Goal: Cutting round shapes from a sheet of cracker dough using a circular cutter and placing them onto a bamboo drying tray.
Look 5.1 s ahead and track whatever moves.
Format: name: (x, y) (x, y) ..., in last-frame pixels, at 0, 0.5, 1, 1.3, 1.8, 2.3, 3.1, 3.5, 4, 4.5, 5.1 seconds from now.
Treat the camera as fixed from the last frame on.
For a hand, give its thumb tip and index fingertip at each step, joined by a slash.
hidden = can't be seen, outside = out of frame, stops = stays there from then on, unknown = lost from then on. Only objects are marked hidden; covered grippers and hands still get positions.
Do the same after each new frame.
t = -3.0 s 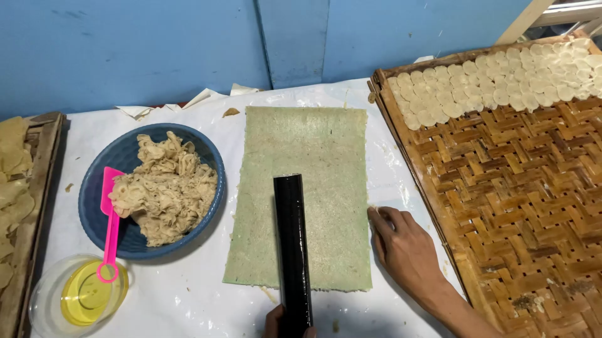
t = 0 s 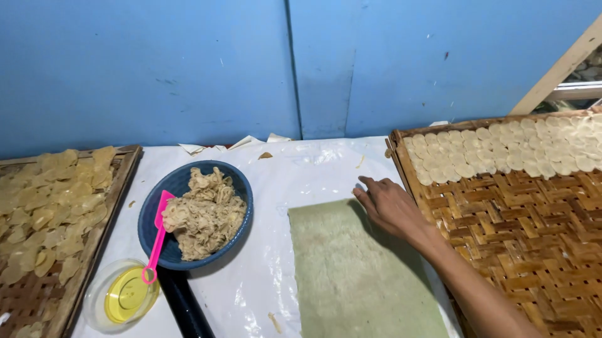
green sheet with flattened dough: (362, 277) (367, 288) stops
small white round cutter: hidden outside outside (390, 242) (293, 230) (287, 228) (314, 229) (310, 224) (326, 222) (332, 226) (335, 223)
right hand: (360, 194)/(362, 182) (579, 257)/outside outside (389, 244)/(408, 240) (291, 246)/(309, 222) (292, 241)/(305, 227) (317, 245)/(329, 219) (309, 234)/(329, 225) (329, 234)/(343, 215) (332, 236)/(348, 217) (339, 229)/(353, 217)

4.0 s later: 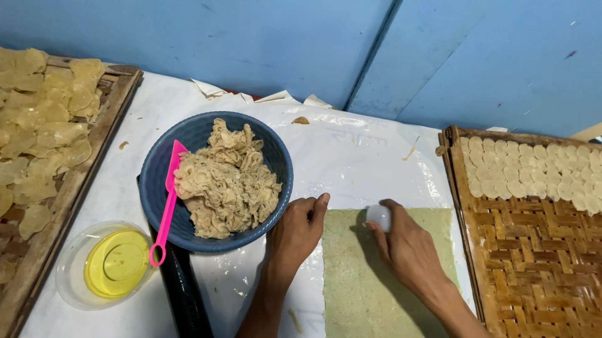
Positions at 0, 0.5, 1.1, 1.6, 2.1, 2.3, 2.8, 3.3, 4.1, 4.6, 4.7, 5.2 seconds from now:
small white round cutter: (378, 218) (377, 220) (383, 219) (404, 220) (399, 216) (413, 215) (424, 220) (421, 218) (440, 215) (457, 221) (412, 239) (331, 244)
left hand: (323, 198)/(311, 225) (324, 199)/(315, 216) (327, 200)/(315, 221) (327, 201)/(316, 220) (328, 201)/(320, 222) (328, 201)/(320, 222) (330, 203)/(322, 220) (328, 203)/(322, 218) (328, 202)/(323, 217) (326, 203)/(317, 220) (323, 201)/(313, 221) (323, 199)/(314, 217)
right hand: (369, 226)/(384, 206) (367, 227)/(386, 208) (377, 221)/(391, 209) (393, 227)/(406, 207) (392, 222)/(400, 209) (407, 221)/(413, 207) (414, 226)/(422, 211) (411, 223)/(418, 213) (429, 221)/(443, 214) (439, 226)/(452, 215) (404, 243)/(417, 225) (321, 252)/(341, 233)

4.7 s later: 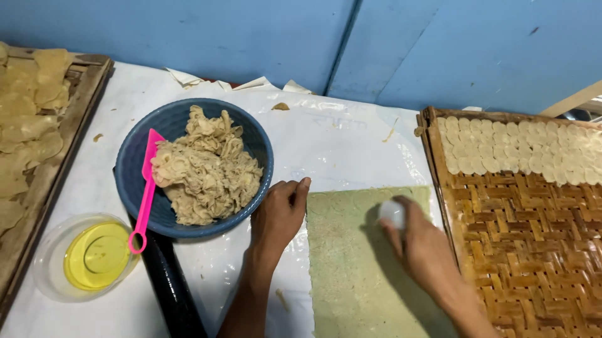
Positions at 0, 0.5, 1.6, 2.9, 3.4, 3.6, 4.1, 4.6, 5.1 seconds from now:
small white round cutter: (392, 214) (318, 224) (344, 225) (367, 229) (358, 218) (359, 218) (394, 220) (382, 219) (383, 221)
right hand: (386, 220)/(398, 203) (306, 233)/(326, 214) (333, 236)/(349, 212) (357, 237)/(374, 215) (347, 223)/(367, 214) (349, 223)/(368, 213) (385, 224)/(400, 208) (373, 222)/(392, 215) (379, 225)/(387, 216)

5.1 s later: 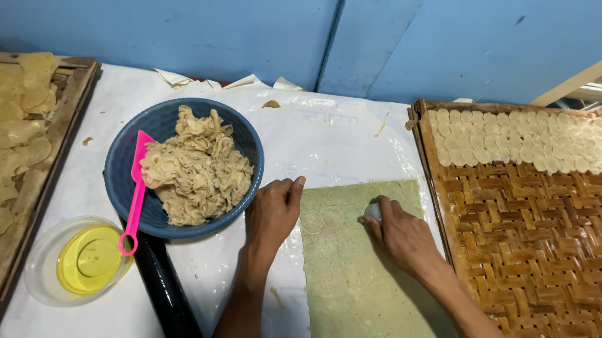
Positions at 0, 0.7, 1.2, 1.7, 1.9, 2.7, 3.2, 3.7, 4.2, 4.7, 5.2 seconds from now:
small white round cutter: (374, 212) (395, 211) (394, 211) (420, 216) (415, 210) (435, 219) (395, 219) (314, 239) (317, 242) (326, 267) (317, 265)
right hand: (369, 216)/(378, 206) (387, 213)/(401, 206) (389, 214)/(398, 207) (414, 221)/(425, 208) (409, 215)/(420, 208) (424, 212)/(433, 201) (388, 222)/(407, 202) (301, 245)/(326, 232) (307, 247)/(325, 232) (317, 277)/(332, 253) (304, 276)/(327, 252)

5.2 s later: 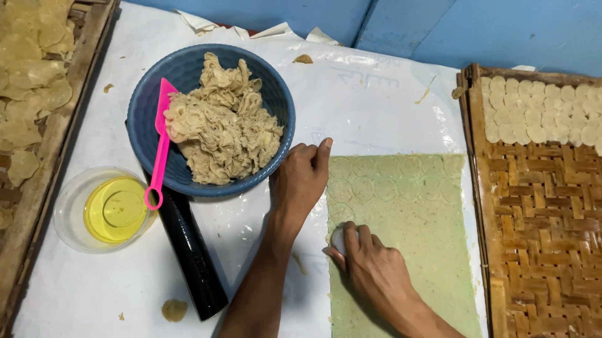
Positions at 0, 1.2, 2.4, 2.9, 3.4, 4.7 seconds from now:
small white round cutter: (341, 238) (374, 209) (374, 236) (388, 233) (402, 218) (431, 216)
right hand: (328, 249)/(353, 226) (370, 218)/(377, 198) (362, 242)/(381, 227) (379, 241)/(395, 228) (393, 227)/(410, 203) (423, 219)/(440, 205)

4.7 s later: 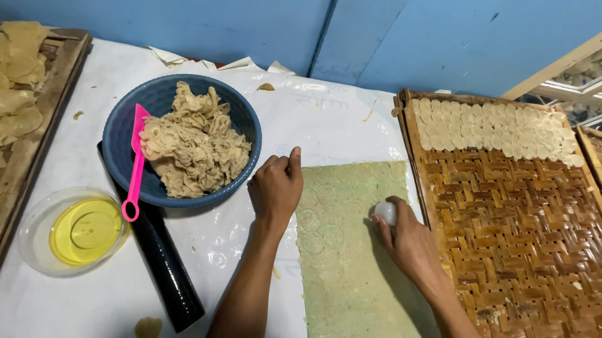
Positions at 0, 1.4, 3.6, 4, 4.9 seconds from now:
small white round cutter: (385, 213) (402, 214) (394, 336) (393, 268) (348, 201)
left hand: (296, 152)/(290, 179) (296, 154)/(292, 182) (297, 156)/(295, 173) (293, 151)/(287, 155) (293, 147)/(285, 142)
right hand: (378, 216)/(391, 204) (394, 216)/(406, 203) (403, 328)/(395, 324) (382, 274)/(396, 249) (341, 207)/(354, 193)

